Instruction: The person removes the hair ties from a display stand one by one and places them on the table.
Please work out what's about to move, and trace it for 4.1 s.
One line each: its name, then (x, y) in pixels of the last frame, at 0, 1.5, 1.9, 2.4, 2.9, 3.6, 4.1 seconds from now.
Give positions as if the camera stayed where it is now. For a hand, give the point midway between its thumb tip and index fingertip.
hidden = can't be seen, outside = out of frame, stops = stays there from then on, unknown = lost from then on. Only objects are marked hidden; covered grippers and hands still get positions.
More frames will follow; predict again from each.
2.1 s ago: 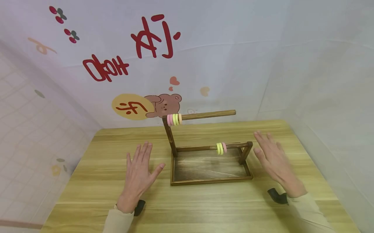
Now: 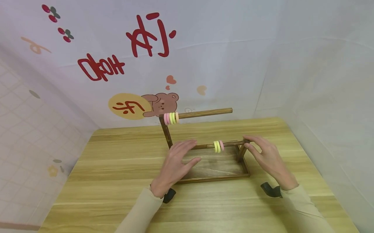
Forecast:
yellow hair tie: (216, 147) (216, 147) (216, 147) (216, 147) (214, 146) (212, 146) (208, 146)
left hand: (200, 152) (218, 147) (218, 147) (218, 148) (216, 147) (214, 147) (212, 147)

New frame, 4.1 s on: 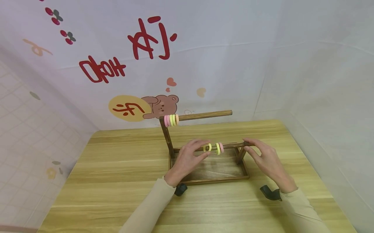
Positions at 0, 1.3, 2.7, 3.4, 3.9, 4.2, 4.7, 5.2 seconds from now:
yellow hair tie: (208, 148) (184, 155) (168, 177) (165, 189) (161, 194) (160, 198) stops
left hand: (212, 148) (188, 155) (171, 179) (168, 191) (165, 196) (164, 199) stops

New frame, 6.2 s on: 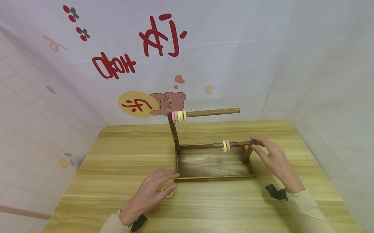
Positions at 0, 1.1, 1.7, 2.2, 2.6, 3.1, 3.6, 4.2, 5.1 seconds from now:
left hand: (178, 183) (210, 167) (218, 156) (223, 152) (227, 150) (228, 149) (228, 149) (227, 148) (224, 147)

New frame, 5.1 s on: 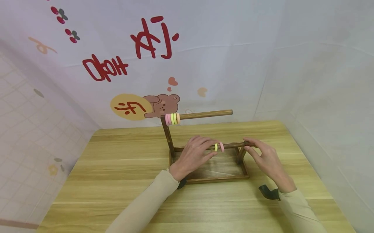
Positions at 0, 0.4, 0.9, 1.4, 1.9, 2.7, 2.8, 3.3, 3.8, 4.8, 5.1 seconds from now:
yellow hair tie: (216, 148) (216, 148) (215, 147) (213, 147) (208, 147) (199, 148) (198, 148) (195, 150) (192, 153) (185, 161) (182, 165)
left hand: (218, 149) (218, 149) (217, 148) (215, 147) (212, 147) (204, 148) (203, 148) (200, 150) (196, 154) (188, 163) (186, 167)

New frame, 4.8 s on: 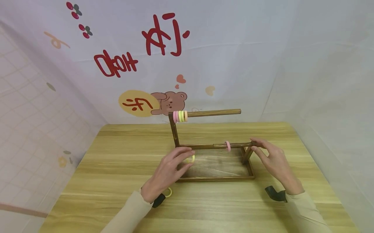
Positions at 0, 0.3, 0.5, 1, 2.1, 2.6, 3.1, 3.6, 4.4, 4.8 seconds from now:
yellow hair tie: (192, 159) (189, 162) (188, 164) (185, 171) (181, 186) (181, 191) (180, 194) stops
left hand: (194, 161) (193, 164) (192, 167) (190, 174) (184, 189) (184, 194) (183, 197) (183, 198) (186, 197) (189, 189)

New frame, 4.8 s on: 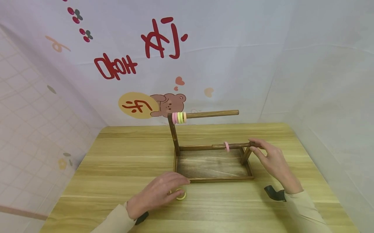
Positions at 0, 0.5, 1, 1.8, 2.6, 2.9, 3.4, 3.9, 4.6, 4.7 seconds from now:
left hand: (188, 190) (198, 181) (208, 172) (222, 159) (229, 149) stops

